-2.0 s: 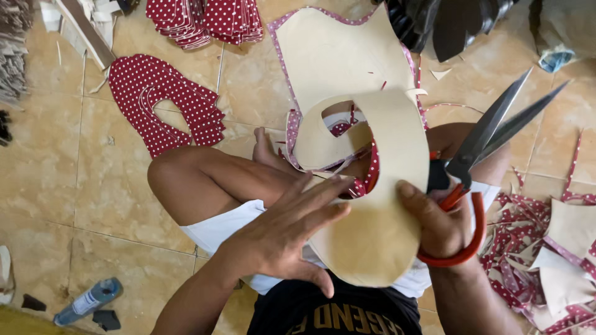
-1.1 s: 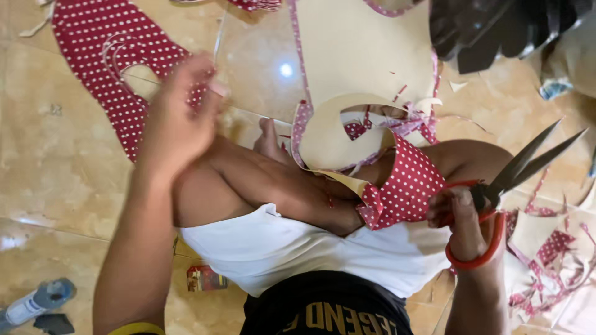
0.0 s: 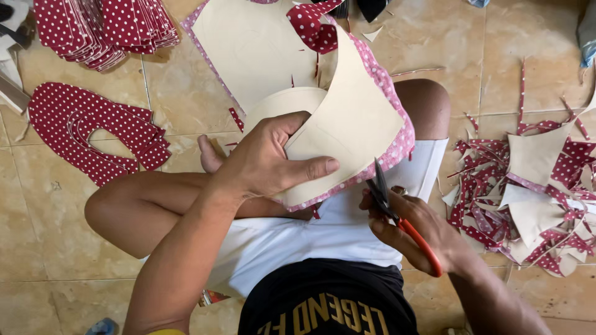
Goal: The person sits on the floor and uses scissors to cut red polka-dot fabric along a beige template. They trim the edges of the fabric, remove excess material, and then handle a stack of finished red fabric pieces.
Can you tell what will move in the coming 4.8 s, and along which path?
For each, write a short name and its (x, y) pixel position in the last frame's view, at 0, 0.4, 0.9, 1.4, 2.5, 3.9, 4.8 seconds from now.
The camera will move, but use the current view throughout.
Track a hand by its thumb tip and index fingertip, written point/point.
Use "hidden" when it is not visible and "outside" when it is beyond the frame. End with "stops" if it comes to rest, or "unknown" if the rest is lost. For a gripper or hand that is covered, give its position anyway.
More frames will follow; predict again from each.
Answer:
red-handled scissors: (387, 208) (382, 206) (385, 213) (381, 212) (338, 211) (332, 198) (306, 160)
beige-backed polka-dot fabric piece: (340, 126) (332, 137) (340, 139) (340, 169) (228, 141) (235, 120) (243, 124)
left hand: (332, 166)/(338, 135) (324, 167)/(330, 144) (326, 170)/(334, 150) (339, 196)/(348, 177) (265, 167)/(246, 127) (279, 177)/(244, 119) (280, 173)/(253, 129)
right hand: (375, 221)/(367, 197) (372, 222)/(369, 213) (381, 232)/(393, 234) (380, 229)/(380, 224) (326, 220)/(320, 209) (328, 220)/(332, 224) (309, 229)/(305, 222)

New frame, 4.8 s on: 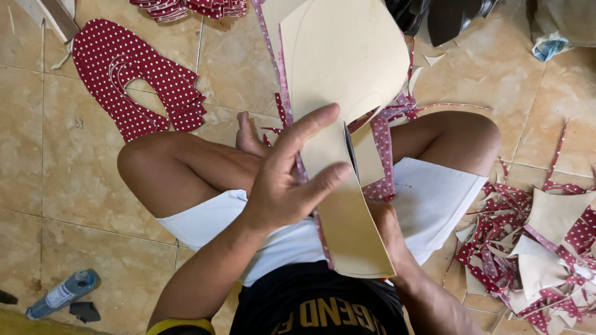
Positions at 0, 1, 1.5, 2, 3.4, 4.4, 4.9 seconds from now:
red-handled scissors: (353, 158) (363, 163) (371, 162) (354, 190) (359, 159) (356, 158) (360, 144)
beige-backed polka-dot fabric piece: (335, 107) (335, 148) (333, 135) (329, 196) (351, 187) (341, 181) (350, 199)
left hand: (342, 167)/(329, 113) (320, 174)/(318, 131) (328, 193)/(323, 142) (318, 187)/(338, 121) (346, 189)/(320, 121) (345, 170)/(327, 101) (346, 165)/(329, 104)
right hand: (336, 228)/(332, 219) (333, 222)/(332, 212) (357, 216)/(345, 225) (354, 208)/(349, 200) (357, 210)/(352, 214) (355, 208)/(349, 217) (358, 195)/(349, 210)

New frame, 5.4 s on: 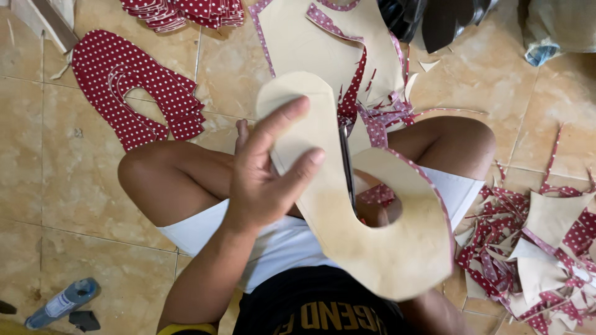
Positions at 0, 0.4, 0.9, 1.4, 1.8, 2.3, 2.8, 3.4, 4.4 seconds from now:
red-handled scissors: (349, 177) (378, 210) (372, 214) (375, 210) (392, 208) (410, 176) (357, 196) (366, 187) (378, 171)
beige-backed polka-dot fabric piece: (335, 205) (277, 116) (317, 184) (328, 200) (331, 209) (331, 125) (292, 91) (298, 65) (316, 71)
left hand: (318, 157)/(302, 108) (287, 145)/(290, 123) (327, 198)/(336, 183) (335, 213)/(349, 196) (342, 234)/(342, 176) (340, 186)/(329, 131) (339, 158)/(326, 109) (339, 150)/(323, 105) (353, 154)/(352, 99)
right hand: (377, 192)/(365, 209) (365, 218)/(355, 224) (361, 229)/(358, 212) (368, 232)/(380, 224) (376, 223)/(382, 224) (358, 190)/(345, 171) (341, 204)/(343, 186) (348, 199)/(354, 198) (350, 197)/(357, 178)

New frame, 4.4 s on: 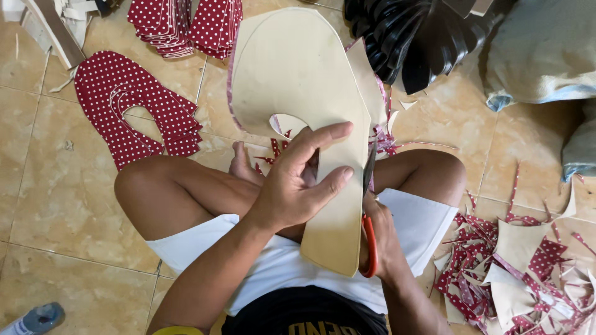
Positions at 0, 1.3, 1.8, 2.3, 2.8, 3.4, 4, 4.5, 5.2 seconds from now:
red-handled scissors: (367, 197) (374, 191) (370, 201) (367, 205) (373, 217) (370, 211) (362, 210) (363, 209) (355, 206)
beige-backed polka-dot fabric piece: (317, 107) (316, 143) (315, 151) (310, 161) (302, 134) (301, 133) (306, 138) (312, 130) (319, 146)
left hand: (345, 176)/(344, 130) (326, 176)/(329, 154) (315, 181)/(312, 142) (319, 177)/(327, 152) (323, 179)/(331, 149) (333, 191)/(340, 156) (335, 190)/(337, 157) (339, 186)/(337, 144) (336, 186)/(334, 141)
right hand: (342, 219)/(348, 204) (365, 197)/(354, 200) (364, 212)/(356, 234) (357, 212)/(351, 209) (367, 228)/(368, 240) (360, 220)/(363, 216) (351, 217)/(357, 216) (350, 214)/(350, 207) (343, 210)/(343, 214)

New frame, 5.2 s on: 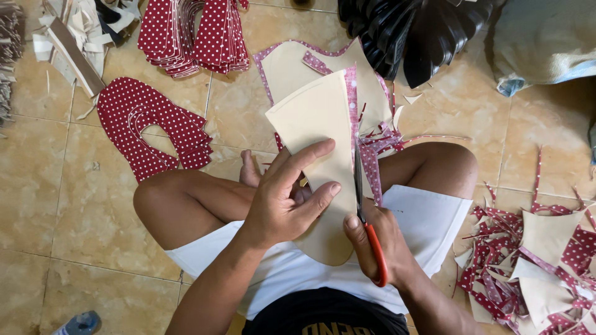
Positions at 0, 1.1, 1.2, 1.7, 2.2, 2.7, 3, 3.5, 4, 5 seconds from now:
red-handled scissors: (361, 210) (373, 196) (378, 201) (426, 175) (390, 189) (357, 211) (393, 198) (461, 241) (456, 240) (433, 310)
beige-backed polka-dot fabric piece: (321, 154) (336, 185) (326, 184) (382, 215) (120, 136) (161, 139) (163, 134) stops
large beige-backed polka-dot sheet: (303, 70) (303, 70) (303, 70) (303, 70) (303, 70) (303, 70) (303, 70) (317, 82) outside (450, 168)
left hand: (337, 191)/(330, 148) (344, 202)/(333, 158) (339, 195)/(320, 144) (333, 258)/(328, 227) (6, 171)/(28, 160) (109, 129)/(86, 126) (254, 144)/(252, 121) (308, 105)/(290, 100) (325, 133)/(329, 111) (390, 226)/(376, 187)
right hand: (348, 215)/(351, 219) (366, 206)/(362, 227) (366, 214)/(356, 214) (404, 183)/(392, 169) (376, 195)/(366, 205) (341, 211)/(344, 220) (373, 201)/(375, 209) (449, 238)/(431, 241) (442, 240)/(425, 242) (425, 316)/(421, 330)

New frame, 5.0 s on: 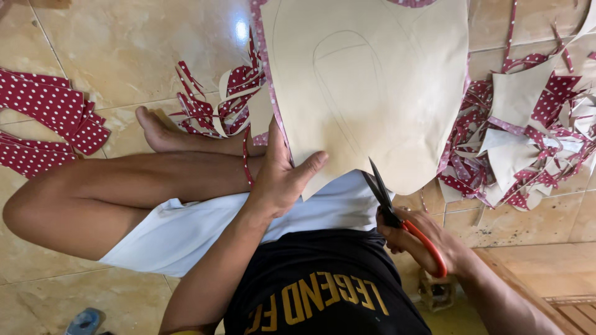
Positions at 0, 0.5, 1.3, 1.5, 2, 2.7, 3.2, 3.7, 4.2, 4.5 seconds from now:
red-handled scissors: (391, 214) (387, 214) (379, 210) (377, 202) (373, 204) (351, 186) (353, 177) (356, 182) (360, 184) (364, 175)
large beige-backed polka-dot sheet: (363, 88) (363, 99) (362, 121) (359, 121) (362, 132) (367, 144) (364, 141) (361, 147) (393, 136) (405, 128)
left hand: (327, 154)/(301, 104) (327, 168)/(304, 117) (334, 169)/(321, 138) (342, 184)/(336, 161) (336, 171)/(322, 139) (328, 162)/(324, 139) (334, 183)/(334, 165) (297, 137)/(314, 92) (332, 172)/(337, 138) (344, 181)/(348, 143)
right hand: (383, 225)/(383, 233) (383, 226)/(391, 238) (373, 231)/(378, 232) (380, 240)/(370, 195) (372, 245)/(365, 223) (361, 242)/(354, 225) (359, 236)/(350, 221) (373, 242)/(367, 232) (371, 235)/(364, 228) (367, 231)/(362, 226)

